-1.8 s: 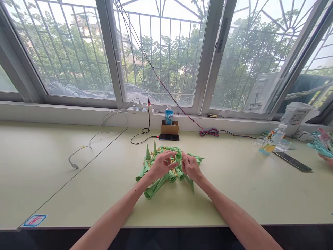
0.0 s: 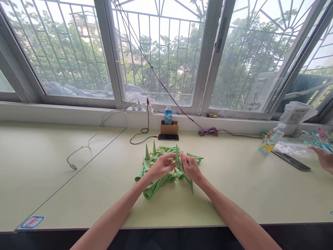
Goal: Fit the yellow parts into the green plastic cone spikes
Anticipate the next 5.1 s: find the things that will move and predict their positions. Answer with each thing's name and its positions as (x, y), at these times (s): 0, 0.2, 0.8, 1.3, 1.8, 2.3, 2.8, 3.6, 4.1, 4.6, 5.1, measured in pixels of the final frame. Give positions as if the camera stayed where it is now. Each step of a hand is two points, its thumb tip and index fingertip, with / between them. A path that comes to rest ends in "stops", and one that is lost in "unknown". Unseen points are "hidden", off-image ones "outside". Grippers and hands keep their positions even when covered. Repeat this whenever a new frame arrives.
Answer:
green plastic cone spike: (177, 155) (178, 156) (176, 160) (177, 163) (178, 159) (180, 155) (176, 161) (177, 156) (175, 153) stops
left hand: (179, 163)/(182, 160) (179, 161)/(180, 159) (175, 154)/(173, 171) (177, 157)/(172, 163) (179, 163)/(180, 157) (176, 156)/(173, 158) (175, 155)/(173, 165) (178, 163)/(177, 164) (178, 159)/(178, 161) (176, 158)/(178, 154) (176, 159)/(179, 161)
right hand: (181, 154)/(184, 166) (182, 153)/(182, 164) (182, 154)/(184, 163) (181, 156)/(181, 163) (183, 153)/(185, 167) (185, 152)/(185, 162) (180, 156)/(182, 164) (180, 155)/(184, 166) (178, 156)/(181, 167) (175, 159)/(182, 167) (175, 160)/(183, 168)

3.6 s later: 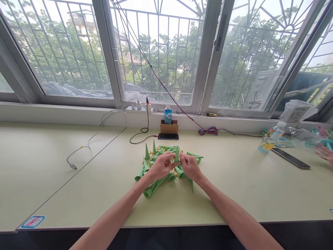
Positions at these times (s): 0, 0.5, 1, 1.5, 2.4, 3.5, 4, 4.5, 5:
left hand: (178, 162)/(177, 163) (177, 158)/(177, 160) (176, 157)/(178, 154) (176, 158)/(179, 161) (175, 160)/(177, 164) (175, 160)/(179, 162) (175, 160)/(180, 161) (176, 158)/(174, 164) (176, 157)/(174, 163)
right hand: (180, 154)/(184, 165) (178, 155)/(181, 166) (175, 158)/(181, 166) (175, 159)/(183, 167) (174, 162)/(180, 168) (174, 162)/(179, 168) (174, 162)/(179, 169) (173, 160)/(180, 168) (173, 159)/(180, 168)

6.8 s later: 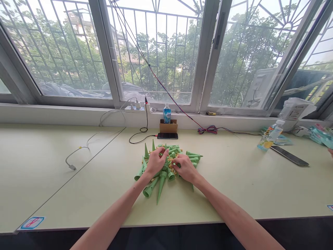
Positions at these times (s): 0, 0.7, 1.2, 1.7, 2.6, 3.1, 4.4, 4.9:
left hand: (170, 150)/(168, 156) (169, 152)/(166, 152) (168, 153)/(166, 150) (174, 155)/(173, 159) (175, 156)/(173, 161) (173, 154)/(172, 158) (167, 154)/(165, 152) (167, 155)/(166, 154)
right hand: (173, 166)/(171, 166) (175, 159)/(175, 161) (179, 153)/(178, 156) (177, 154)/(177, 157) (175, 157)/(172, 159) (175, 157)/(173, 155) (177, 154)/(176, 156) (177, 155)/(176, 156)

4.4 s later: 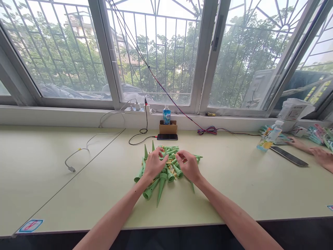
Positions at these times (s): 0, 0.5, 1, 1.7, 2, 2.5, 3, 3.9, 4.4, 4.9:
small yellow plastic part: (176, 156) (176, 156) (175, 156) (173, 158) (173, 158) (172, 158) (172, 158) (172, 159) stops
right hand: (177, 155)/(176, 157) (177, 156)/(176, 157) (176, 157)/(175, 158) (174, 159)/(173, 162) (175, 159)/(173, 161) (174, 159)/(173, 161) (174, 160)/(172, 161) (174, 158)/(180, 167) (173, 160)/(181, 169) (172, 162)/(174, 165)

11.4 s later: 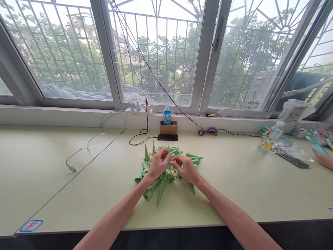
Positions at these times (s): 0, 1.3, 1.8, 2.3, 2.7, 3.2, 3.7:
right hand: (172, 163)/(173, 164) (173, 161)/(176, 169) (173, 162)/(174, 167) (173, 161)/(179, 170) (174, 160)/(177, 169) (174, 160)/(175, 164) (175, 159)/(178, 167)

